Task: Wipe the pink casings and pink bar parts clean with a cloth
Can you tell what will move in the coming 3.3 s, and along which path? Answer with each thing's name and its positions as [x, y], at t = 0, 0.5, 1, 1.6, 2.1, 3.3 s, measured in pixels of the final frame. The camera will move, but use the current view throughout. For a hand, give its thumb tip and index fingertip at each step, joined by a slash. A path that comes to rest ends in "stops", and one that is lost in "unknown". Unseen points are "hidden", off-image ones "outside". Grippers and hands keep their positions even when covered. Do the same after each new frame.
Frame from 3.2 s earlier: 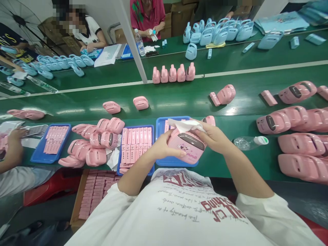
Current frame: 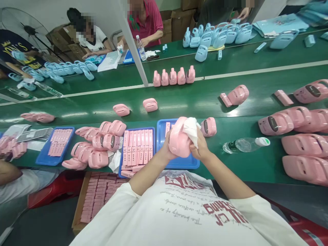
pink casing with handle: [180, 137] [178, 135] [188, 131] [181, 98] [175, 97] [183, 98]
pink casing with handle: [150, 105] [150, 105] [150, 105] [150, 105] [154, 101] [180, 136]
white wiping cloth: [192, 130] [203, 128] [201, 130] [188, 96] [183, 102] [189, 133]
pink bar part: [168, 128] [168, 128] [167, 127] [170, 102] [174, 102] [174, 102]
right hand: [189, 149]/[182, 134] [205, 129]/[203, 130] [194, 132]/[193, 131] [183, 100]/[184, 101] [178, 98]/[178, 100] [190, 144]/[188, 140]

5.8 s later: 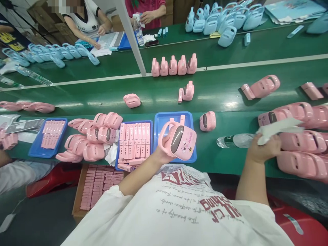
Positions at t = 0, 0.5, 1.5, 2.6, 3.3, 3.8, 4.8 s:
pink casing with handle: [178, 140] [183, 141] hidden [186, 143] [180, 136] [175, 125] [187, 132]
white wiping cloth: [277, 129] [243, 123] [184, 143] [181, 127] [186, 118] [200, 126] [184, 152]
left hand: [171, 136]/[180, 135] [179, 135]/[186, 130] unknown
right hand: [257, 134]/[260, 134] [248, 121]/[246, 128] [185, 159]/[175, 145] [188, 135]/[175, 125] [198, 128]/[189, 116] [193, 151]/[193, 128] [198, 123]/[184, 124]

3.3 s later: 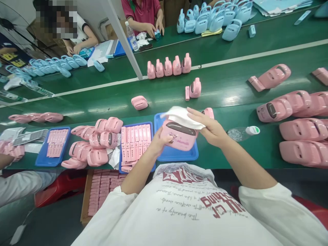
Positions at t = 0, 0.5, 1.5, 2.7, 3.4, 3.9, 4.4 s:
pink casing with handle: [179, 134] [173, 124] [185, 130] [248, 107] [251, 124] stops
pink casing with handle: [139, 103] [139, 103] [139, 103] [139, 103] [146, 97] [164, 138] [166, 143]
white wiping cloth: [182, 116] [197, 122] [184, 149] [281, 98] [269, 126] [257, 124] [259, 123]
left hand: [175, 137]/[174, 126] [165, 132]/[170, 121] [187, 149]/[173, 120] [164, 111]/[161, 106] [147, 97]/[146, 98] [167, 142]/[164, 145] [170, 150]/[160, 139]
right hand: [195, 125]/[185, 114] [192, 147]/[190, 125] [195, 120]/[182, 122] [260, 101]/[272, 99] [263, 126]/[265, 131] [264, 132]/[259, 137] [251, 126]/[257, 128]

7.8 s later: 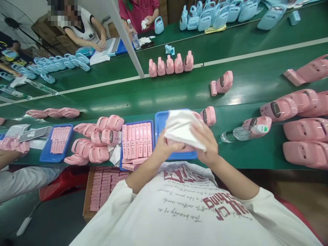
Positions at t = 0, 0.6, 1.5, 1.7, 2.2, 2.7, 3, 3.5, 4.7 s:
pink casing with handle: [184, 135] [188, 142] [177, 124] [175, 123] [169, 132] [167, 135] [168, 136] [184, 133] [177, 156]
white wiping cloth: [183, 128] [200, 117] [208, 119] [185, 134] [191, 140] [172, 159] [194, 143] [200, 120] [186, 140]
left hand: [182, 141]/[182, 130] [184, 150]/[187, 135] [176, 139]/[167, 115] [180, 141]/[165, 116] [153, 139]/[161, 131] [150, 141]/[162, 137] [163, 151]/[157, 132] [171, 129]/[177, 119] [167, 144]/[177, 150]
right hand: [198, 144]/[188, 129] [200, 130]/[193, 129] [193, 143]/[188, 127] [181, 148]/[176, 139] [181, 153]/[189, 133] [159, 168]/[159, 156] [176, 154]/[182, 135] [200, 120]/[191, 122] [179, 141]/[178, 139]

